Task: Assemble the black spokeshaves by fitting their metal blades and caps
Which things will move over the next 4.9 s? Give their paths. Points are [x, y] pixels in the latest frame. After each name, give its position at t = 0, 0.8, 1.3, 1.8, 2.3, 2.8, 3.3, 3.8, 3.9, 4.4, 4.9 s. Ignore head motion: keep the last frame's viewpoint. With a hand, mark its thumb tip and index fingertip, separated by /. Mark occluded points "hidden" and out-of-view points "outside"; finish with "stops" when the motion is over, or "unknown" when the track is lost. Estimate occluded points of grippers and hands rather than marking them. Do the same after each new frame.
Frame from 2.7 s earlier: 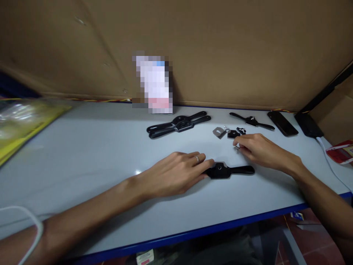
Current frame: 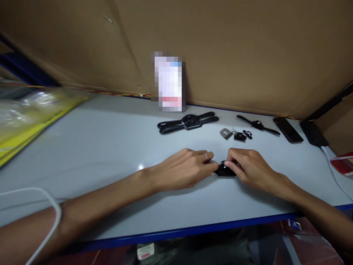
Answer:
left hand: [212, 170]/[207, 171] [210, 168]/[207, 171] [210, 169]/[206, 172] [210, 169]/[206, 171] [210, 168]/[206, 171] [211, 169]/[206, 171] [212, 170]/[207, 170] [212, 170]/[219, 162] stops
right hand: [227, 162]/[232, 168] [232, 162]/[222, 168] [235, 164]/[226, 171] [235, 163]/[229, 169] [234, 165]/[228, 173] [235, 164]/[229, 170] [235, 164]/[228, 165] [240, 172]/[231, 170] [240, 171]/[232, 170] stops

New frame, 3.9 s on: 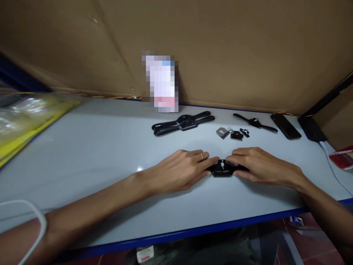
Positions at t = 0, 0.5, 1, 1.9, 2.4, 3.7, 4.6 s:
left hand: [209, 170]/[216, 162] [208, 170]/[215, 163] [209, 170]/[215, 163] [208, 170]/[215, 162] [208, 170]/[207, 169] [208, 169]/[206, 170] [205, 168]/[204, 171]

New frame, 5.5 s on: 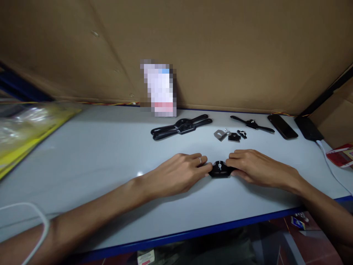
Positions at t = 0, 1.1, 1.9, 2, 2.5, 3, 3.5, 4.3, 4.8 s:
left hand: [204, 171]/[204, 173] [206, 171]/[203, 173] [205, 170]/[204, 173] [204, 169]/[203, 173] [206, 172]/[204, 173] [205, 172]/[203, 173] [204, 170]/[203, 173] [210, 172]/[209, 164] [188, 139]/[193, 130]
right hand: [235, 171]/[230, 173] [225, 165]/[220, 166] [223, 165]/[222, 166] [223, 165]/[222, 166] [222, 165]/[223, 167] [221, 165]/[223, 167] [221, 165]/[223, 166] [219, 172]/[222, 167] [225, 166]/[228, 167]

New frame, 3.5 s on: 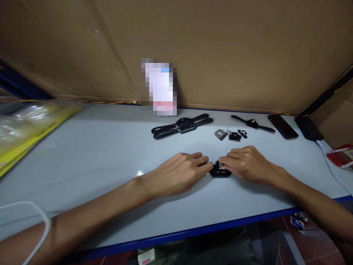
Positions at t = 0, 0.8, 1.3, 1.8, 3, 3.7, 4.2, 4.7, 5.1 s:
black spokeshave with blade and cap: [220, 170] [219, 169] [229, 169] [232, 167] [267, 148] [251, 131] stops
black spokeshave body: [187, 127] [187, 127] [188, 126] [189, 127] [183, 149] [210, 162] [209, 160] [211, 160] [212, 160]
slotted metal blade: [221, 134] [221, 134] [221, 134] [221, 134] [221, 134] [221, 134] [221, 134] [220, 134] [211, 140]
black spokeshave cap: [234, 135] [234, 135] [234, 135] [234, 135] [234, 135] [234, 135] [234, 135] [231, 135] [223, 142]
black spokeshave cap: [242, 133] [242, 133] [242, 133] [242, 133] [242, 133] [242, 133] [238, 136] [234, 138] [230, 140]
left hand: [204, 170]/[203, 172] [211, 171]/[209, 164] [189, 139]/[193, 129] [188, 141]/[194, 134] [194, 150]/[198, 149] [201, 164]/[220, 154] [195, 156]/[206, 155] [196, 157]/[207, 156] [198, 158]/[207, 157]
right hand: [222, 165]/[224, 166] [220, 171]/[223, 167] [226, 166]/[229, 167] [230, 163]/[233, 168] [266, 145]/[266, 148] [250, 129]/[243, 125] [240, 135]/[235, 131] [237, 138]/[231, 135] [232, 146]/[227, 147]

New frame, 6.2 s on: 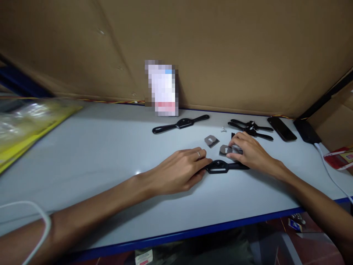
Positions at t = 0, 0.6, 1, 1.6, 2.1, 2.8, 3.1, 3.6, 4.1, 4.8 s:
silver thumb screw: hidden hidden hidden hidden [242, 150] [242, 150] [242, 150] [242, 150] [241, 150] [223, 159]
slotted metal blade: [226, 150] [224, 155] [220, 165] [221, 165] [220, 166] [221, 166] [221, 168] hidden hidden hidden
black spokeshave cap: hidden [242, 137] [242, 137] [242, 137] [242, 137] [239, 136] [219, 163] [220, 166] stops
left hand: [203, 168]/[210, 165] [202, 167]/[210, 167] [201, 166]/[209, 167] [205, 168]/[208, 165] [209, 172]/[209, 165] [208, 172]/[209, 166] [209, 172]/[211, 164] [208, 172]/[210, 164] [208, 171]/[210, 165] [206, 167]/[209, 165]
right hand: [228, 154]/[230, 149] [227, 153]/[228, 154] [224, 159]/[227, 164] [224, 160]/[227, 165] [245, 130]/[248, 136] [239, 136]/[243, 140] [223, 160]/[226, 165] [242, 138]/[243, 144] [243, 150]/[241, 152] [225, 158]/[223, 162]

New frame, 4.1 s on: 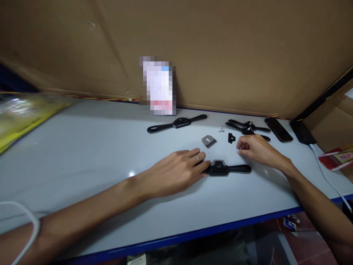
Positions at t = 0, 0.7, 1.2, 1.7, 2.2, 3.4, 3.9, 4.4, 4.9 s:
silver thumb screw: [239, 151] [221, 159] [215, 162] [216, 162] [217, 162] hidden [219, 162] stops
left hand: [205, 172]/[208, 165] [203, 168]/[206, 165] stops
right hand: [240, 151]/[239, 152] [223, 159]/[220, 162] [218, 161]/[216, 166] [217, 162]/[214, 166] [217, 160]/[222, 164] [214, 163]/[221, 173] [217, 160]/[229, 172] stops

